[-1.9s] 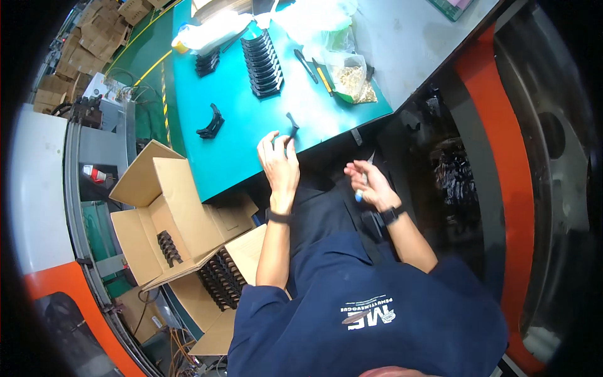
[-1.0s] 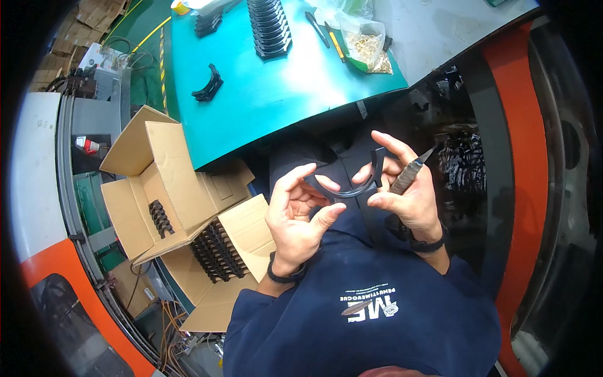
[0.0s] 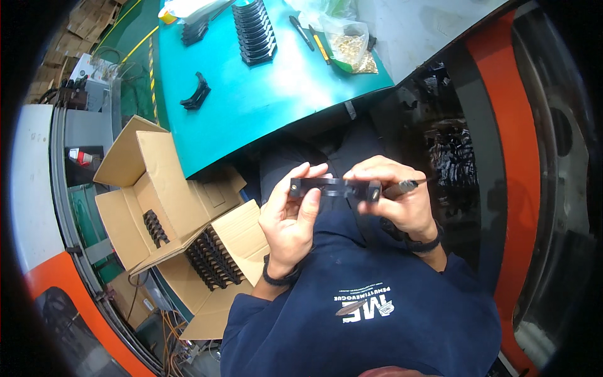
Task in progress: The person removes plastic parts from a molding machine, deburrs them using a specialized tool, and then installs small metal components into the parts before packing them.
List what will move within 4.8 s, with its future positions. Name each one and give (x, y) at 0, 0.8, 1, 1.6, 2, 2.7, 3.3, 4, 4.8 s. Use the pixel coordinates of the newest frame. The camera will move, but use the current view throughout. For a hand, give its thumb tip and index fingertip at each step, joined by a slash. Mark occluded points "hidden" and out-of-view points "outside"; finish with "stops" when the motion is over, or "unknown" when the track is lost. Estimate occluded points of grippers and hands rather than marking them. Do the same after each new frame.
black curved plastic clamp: (334, 188) (324, 188) (340, 181) (337, 170) (346, 167) (332, 178) (284, 190) (281, 202) (283, 200)
deburring knife with taped handle: (400, 188) (370, 194) (374, 173) (392, 160) (391, 153) (399, 185) (364, 170) (342, 179) (342, 179)
left hand: (319, 193)/(308, 165) (328, 195)/(311, 155) (307, 190)/(301, 148) (327, 196)/(309, 175) (331, 198)/(313, 181) (316, 189)/(292, 170) (284, 194)/(292, 184) (300, 188)/(290, 190) (306, 185)/(293, 188)
right hand: (361, 210)/(358, 178) (335, 208)/(333, 183) (339, 195)/(337, 179) (358, 167)/(356, 144) (360, 164)/(352, 140) (345, 195)/(354, 165) (346, 189)/(356, 150) (330, 191)/(347, 160) (332, 189)/(348, 163)

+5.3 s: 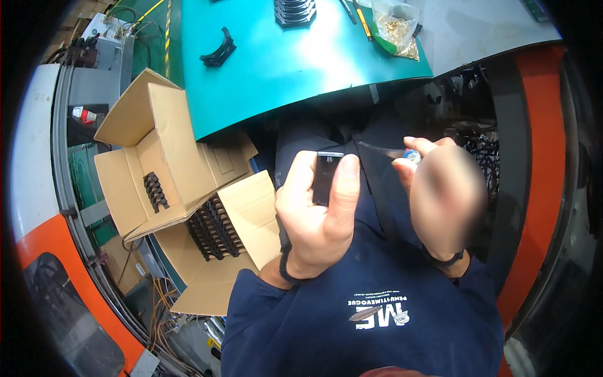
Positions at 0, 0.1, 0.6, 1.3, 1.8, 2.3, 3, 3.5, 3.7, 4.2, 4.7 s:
black curved plastic clamp: (325, 177) (323, 175) (325, 172) (327, 171) (330, 172) (341, 173) (358, 185) (357, 182) (358, 180) (356, 177) (351, 198)
deburring knife with taped handle: (407, 155) (411, 153) (389, 152) (387, 155) (397, 157) (427, 150) (427, 169) (427, 166) (426, 165) (423, 164) (424, 178)
left hand: (349, 161)/(341, 169) (344, 164)/(343, 174) (338, 162)/(346, 172) (345, 167)/(343, 165) (342, 167)/(345, 167) (348, 173)/(358, 176) (353, 181)/(372, 204) (345, 176)/(373, 202) (346, 175)/(370, 201) (345, 175)/(368, 198) (363, 192)/(364, 199)
right hand: (391, 166)/(412, 143) (395, 163)/(414, 142) (383, 162)/(383, 154) (382, 163)/(385, 146) (392, 166)/(395, 149) (391, 169)/(385, 138) (379, 181)/(367, 161) (380, 177)/(374, 167) (378, 175)/(375, 167) (375, 177)/(370, 164) (375, 185)/(362, 176)

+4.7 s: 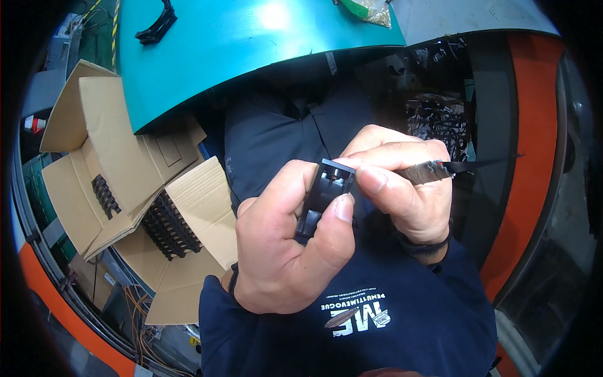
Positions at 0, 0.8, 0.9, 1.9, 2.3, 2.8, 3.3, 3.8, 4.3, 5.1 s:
black curved plastic clamp: (322, 198) (321, 197) (321, 197) (323, 192) (283, 175) (271, 134) (273, 1) outside stops
black curved plastic clamp: (157, 24) (157, 24) (157, 24) (157, 24) (157, 24) (157, 24) (157, 24) (157, 24) (269, 2) (424, 190)
deburring knife with taped handle: (426, 172) (418, 171) (418, 171) (414, 165) (413, 144) (401, 141) (418, 141) (418, 133) (396, 104) (419, 144)
left hand: (342, 194)/(341, 198) (346, 200)/(333, 195) (345, 201)/(333, 195) (343, 188)/(328, 188) (311, 160)/(305, 178) (287, 117)/(287, 128) (266, 10)/(266, 0) outside (241, 47)/(249, 30) (328, 178)/(265, 100)
right hand: (357, 182)/(338, 170) (351, 181)/(337, 173) (352, 181)/(337, 174) (353, 173)/(336, 167) (370, 138)/(344, 152) (365, 134)/(346, 149) (393, 134)/(375, 143) (403, 129)/(387, 127) (376, 106)/(364, 86) (365, 176)/(375, 79)

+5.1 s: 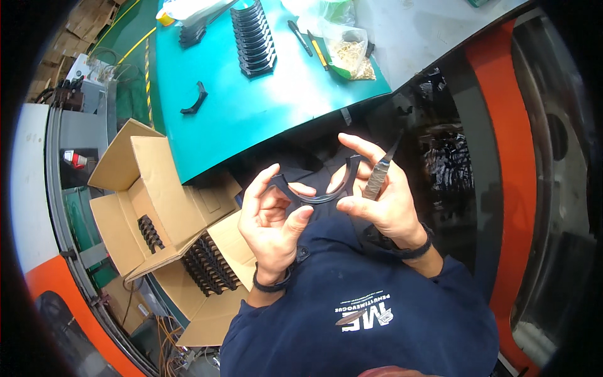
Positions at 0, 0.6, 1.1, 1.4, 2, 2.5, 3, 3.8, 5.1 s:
black curved plastic clamp: (318, 198) (317, 198) (314, 188) (319, 199) (335, 179) (332, 181) (322, 194) (284, 208) (280, 207)
deburring knife with taped handle: (378, 177) (381, 175) (382, 188) (355, 187) (371, 172) (365, 171) (378, 184) (362, 168) (341, 185)
left hand: (314, 209)/(272, 164) (318, 214)/(272, 169) (292, 192)/(272, 166) (297, 189)/(291, 163) (297, 216)/(283, 153) (318, 209)/(315, 192) (305, 213)/(307, 191) (304, 207)/(296, 189) (307, 196)/(295, 188)
right hand: (338, 205)/(342, 137) (340, 198)/(341, 144) (341, 201)/(337, 174) (326, 202)/(313, 194) (341, 183)/(330, 170) (344, 172)/(332, 177) (341, 200)/(333, 165) (344, 182)/(350, 126) (329, 195)/(334, 151)

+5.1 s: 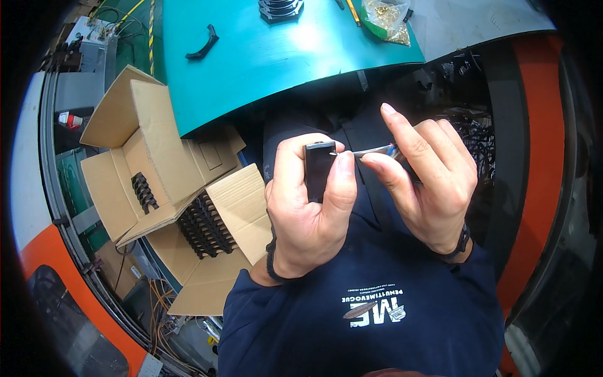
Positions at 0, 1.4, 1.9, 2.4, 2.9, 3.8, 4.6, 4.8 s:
black curved plastic clamp: (318, 170) (280, 82) (219, 4) outside stops
black curved plastic clamp: (206, 47) (206, 47) (206, 47) (206, 47) (310, 82) (370, 167) (370, 159) (371, 166)
deburring knife with taped handle: (390, 151) (414, 131) (409, 132) (394, 124) (392, 124) (437, 163) (424, 178) (410, 166)
left hand: (346, 159)/(331, 146) (292, 78)/(293, 83) (215, 9)/(218, 4) outside (296, 98)/(296, 90) (350, 185)/(315, 118) (340, 144)/(334, 117) (353, 144)/(349, 121)
right hand: (371, 160)/(390, 108) (418, 135)/(425, 118) (416, 136)/(420, 127) (397, 125)/(402, 118) (371, 120)/(369, 107) (444, 136)/(393, 120) (408, 189)/(383, 141) (389, 159)/(354, 167)

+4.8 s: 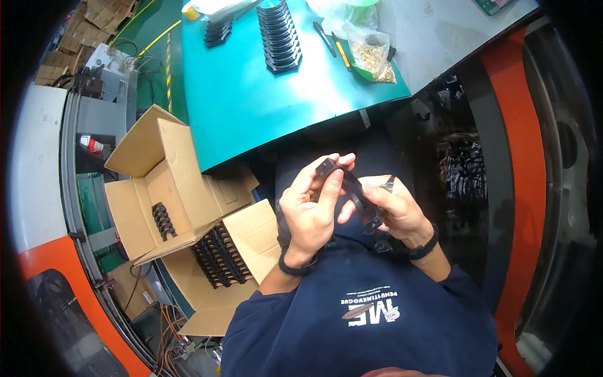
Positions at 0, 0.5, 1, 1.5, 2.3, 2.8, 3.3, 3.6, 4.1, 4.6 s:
black curved plastic clamp: (353, 189) (354, 186) (343, 174) (366, 178) (375, 193) (370, 197) (363, 191) (366, 190) (363, 189) (312, 182)
deburring knife with taped handle: (387, 187) (383, 182) (394, 188) (396, 180) (417, 166) (414, 169) (422, 158) (407, 173) (384, 195) (370, 167)
left hand: (339, 173)/(336, 155) (340, 168)/(334, 146) (351, 183)/(333, 140) (320, 159)/(327, 143) (338, 199)/(337, 191) (331, 205)/(329, 190) (347, 202)/(329, 170) (339, 184)/(334, 168) (348, 193)/(351, 169) (322, 185)/(334, 184)
right hand: (368, 182)/(342, 192) (366, 176)/(347, 188) (356, 199)/(353, 171) (369, 174)/(359, 177) (393, 154)/(376, 136) (389, 161)/(370, 142) (395, 157)/(379, 140) (397, 157)/(381, 139) (390, 152)/(362, 147) (367, 160)/(354, 158)

